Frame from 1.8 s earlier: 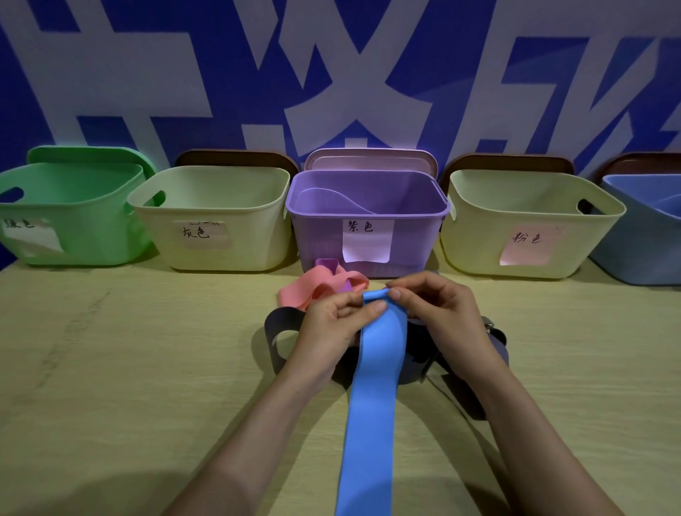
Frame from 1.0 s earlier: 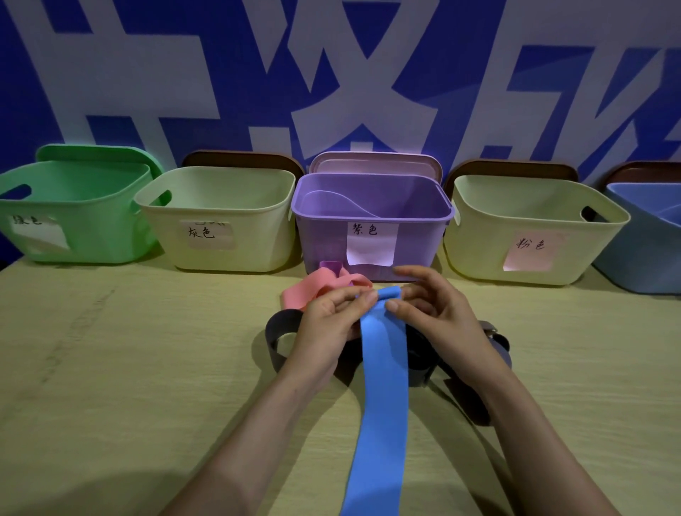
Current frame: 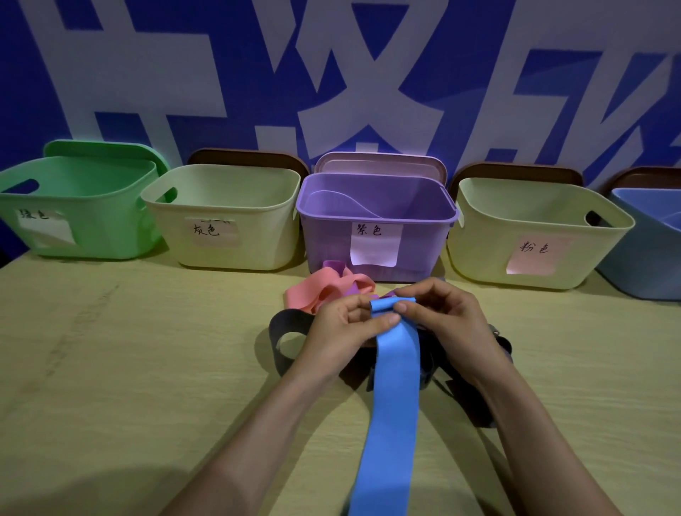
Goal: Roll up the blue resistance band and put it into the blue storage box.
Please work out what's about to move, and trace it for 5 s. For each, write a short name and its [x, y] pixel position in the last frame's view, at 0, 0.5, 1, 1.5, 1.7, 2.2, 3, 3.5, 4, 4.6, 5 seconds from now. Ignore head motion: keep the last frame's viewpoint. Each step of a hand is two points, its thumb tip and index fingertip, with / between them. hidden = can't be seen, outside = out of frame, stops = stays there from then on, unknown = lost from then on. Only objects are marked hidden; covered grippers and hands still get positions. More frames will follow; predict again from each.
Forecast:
blue resistance band: [395, 399] [389, 397] [399, 400] [396, 396] [397, 396] [392, 379] [392, 368] [393, 368] [388, 356] [394, 353] [393, 347]
left hand: [396, 318]/[398, 302] [384, 302]/[387, 297] [388, 320]/[385, 304] [397, 320]/[401, 302] [399, 324]/[400, 303] [380, 299]/[386, 293] [395, 318]/[397, 310] [395, 313]/[397, 298] [380, 295]/[387, 291] [387, 312]/[391, 297] [388, 317]/[392, 302]
right hand: [398, 307]/[396, 299] [389, 314]/[389, 281] [396, 309]/[387, 303] [402, 301]/[394, 294] [400, 310]/[394, 298] [386, 316]/[385, 290] [406, 295]/[397, 294] [400, 312]/[396, 294] [390, 318]/[390, 289] [402, 299]/[392, 297] [396, 314]/[394, 296]

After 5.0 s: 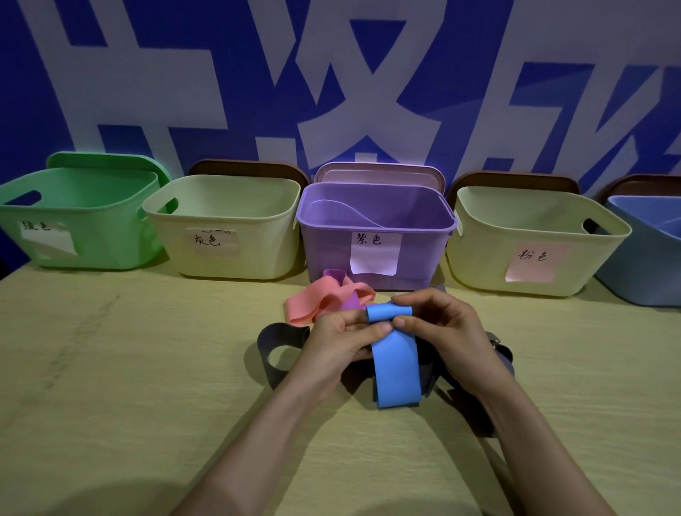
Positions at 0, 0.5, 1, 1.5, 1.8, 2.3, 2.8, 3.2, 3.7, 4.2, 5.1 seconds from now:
blue resistance band: [395, 356] [386, 345] [388, 345] [396, 340] [391, 339] [382, 329] [387, 328] [391, 317] [393, 319] [390, 305] [385, 319]
left hand: [389, 327]/[393, 311] [381, 304]/[385, 299] [385, 324]/[383, 296] [392, 327]/[390, 308] [385, 306]/[387, 303] [376, 302]/[375, 295] [383, 327]/[382, 303] [390, 325]/[378, 302] [383, 311]/[378, 307] [381, 316]/[372, 300] [375, 324]/[381, 305]
right hand: [397, 323]/[395, 305] [391, 323]/[395, 280] [396, 318]/[389, 301] [403, 310]/[393, 301] [395, 323]/[392, 304] [390, 327]/[387, 293] [403, 312]/[389, 310] [402, 313]/[393, 301] [397, 328]/[393, 306] [399, 311]/[398, 287] [390, 324]/[385, 301]

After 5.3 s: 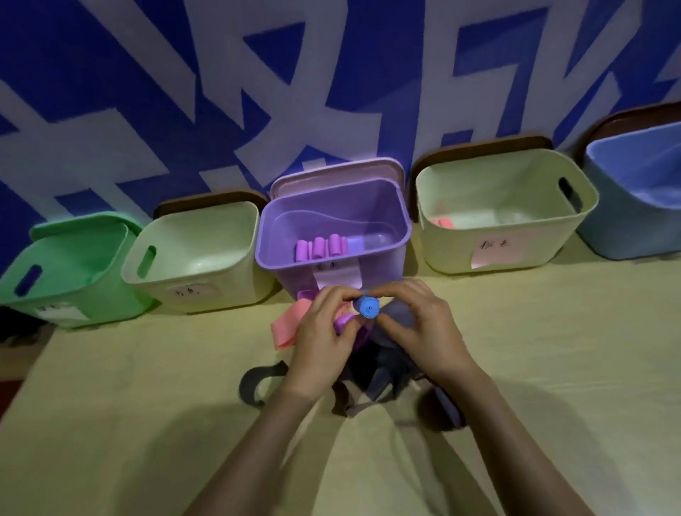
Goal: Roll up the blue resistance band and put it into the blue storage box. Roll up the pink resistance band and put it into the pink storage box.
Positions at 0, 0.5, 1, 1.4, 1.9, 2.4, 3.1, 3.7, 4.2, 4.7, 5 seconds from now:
blue resistance band: [367, 307] [659, 66] outside [652, 188] [631, 192] [680, 166] hidden hidden hidden hidden hidden
pink resistance band: [291, 322] [291, 322] [291, 322] [291, 322] [291, 322] [291, 322] [291, 322] [306, 326] [313, 304] [304, 283] [322, 300]
purple resistance band: [347, 323] [347, 323] [347, 323] [347, 323] [347, 323] [347, 323] [347, 323] [340, 328] [344, 342] [346, 303] [374, 295]
left hand: [360, 313]/[361, 297] [635, 103]/[643, 72] [672, 131]/outside [655, 161]/[638, 173] [641, 169]/[641, 172] outside/[670, 139] [354, 313]/[362, 294] [337, 347]/[326, 334] [310, 295]/[318, 303] [290, 271]/[299, 264] [287, 278]/[284, 282]
right hand: [374, 314]/[367, 294] [640, 98]/outside outside [654, 190]/[670, 186] [634, 193]/[649, 194] outside [403, 289]/[395, 270] [355, 327]/[349, 316] [331, 301]/[327, 293] [349, 252]/[338, 265] [385, 242]/[374, 250]

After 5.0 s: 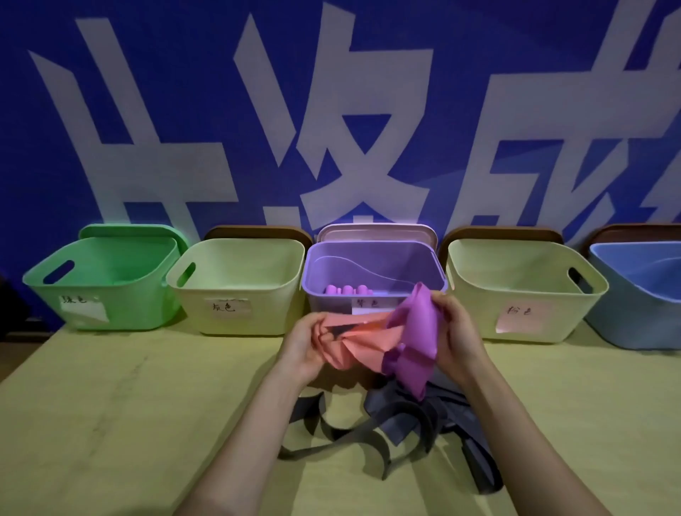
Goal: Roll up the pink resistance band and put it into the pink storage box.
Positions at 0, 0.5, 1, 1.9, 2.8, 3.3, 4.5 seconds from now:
pink resistance band: [355, 343] [349, 354] [381, 280] [383, 356] [421, 332] [406, 344] [407, 342]
purple resistance band: [415, 338] [431, 380] [411, 380] [434, 409] stops
left hand: [327, 315]/[326, 317] [310, 299]/[323, 298] [360, 212]/[374, 213] [373, 345]/[367, 350] [413, 222]/[419, 225] [412, 246]/[417, 232] [377, 387]/[378, 381]
right hand: [427, 294]/[416, 299] [462, 313]/[461, 315] [444, 349]/[420, 317] [462, 287]/[447, 272] [449, 278]/[442, 262] [438, 238]/[434, 236] [453, 228]/[451, 231]

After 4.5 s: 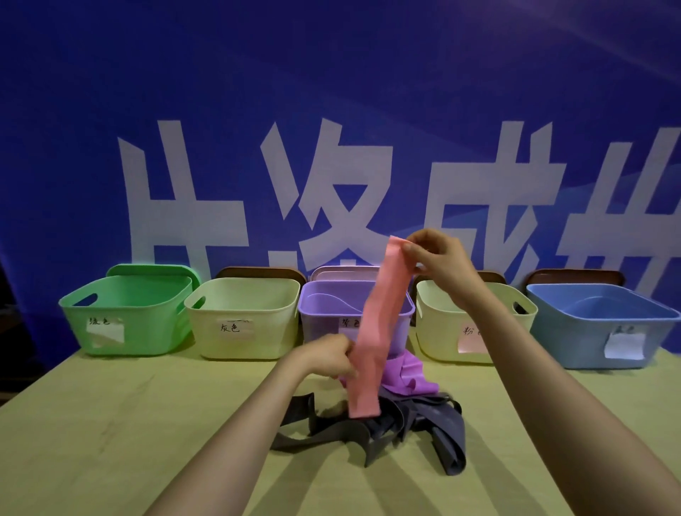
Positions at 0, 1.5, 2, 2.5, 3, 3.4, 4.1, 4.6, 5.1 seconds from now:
pink resistance band: [378, 325] [373, 317] [389, 316] [393, 413] [369, 456] [373, 459] [374, 451] [373, 452] [375, 444]
left hand: [358, 374]/[358, 369] [385, 252]/[389, 252] [389, 349]/[386, 331] [398, 407]/[401, 389] [378, 413]/[347, 436] [371, 358]/[374, 356] [371, 367]/[374, 372] [371, 374]/[374, 370] [374, 369]/[375, 373]
right hand: [404, 242]/[403, 244] [397, 238]/[398, 237] [410, 226]/[408, 225] [401, 283]/[402, 281] [389, 351]/[389, 349] [377, 356]/[375, 349] [377, 369]/[370, 365] [376, 375]/[374, 368] [377, 378]/[376, 368]

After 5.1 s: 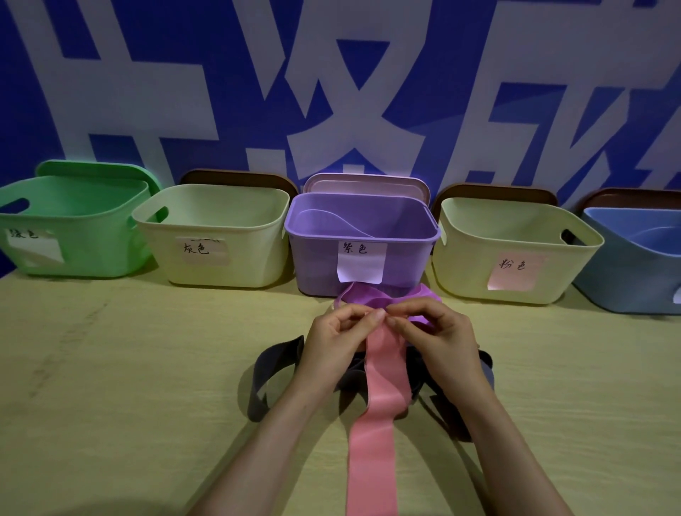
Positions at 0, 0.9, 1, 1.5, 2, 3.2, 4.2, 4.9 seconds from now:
left hand: [385, 312]/[386, 315] [387, 321]/[389, 317] [385, 320]/[389, 318] [385, 315]/[390, 315] [381, 320]/[380, 310] [375, 309]/[376, 309] [386, 329]/[390, 317] [381, 319]/[379, 307]
right hand: [388, 322]/[388, 310] [397, 311]/[395, 306] [397, 313]/[394, 304] [391, 324]/[393, 312] [391, 319]/[388, 303] [381, 330]/[385, 301] [389, 326]/[391, 313] [387, 325]/[387, 306]

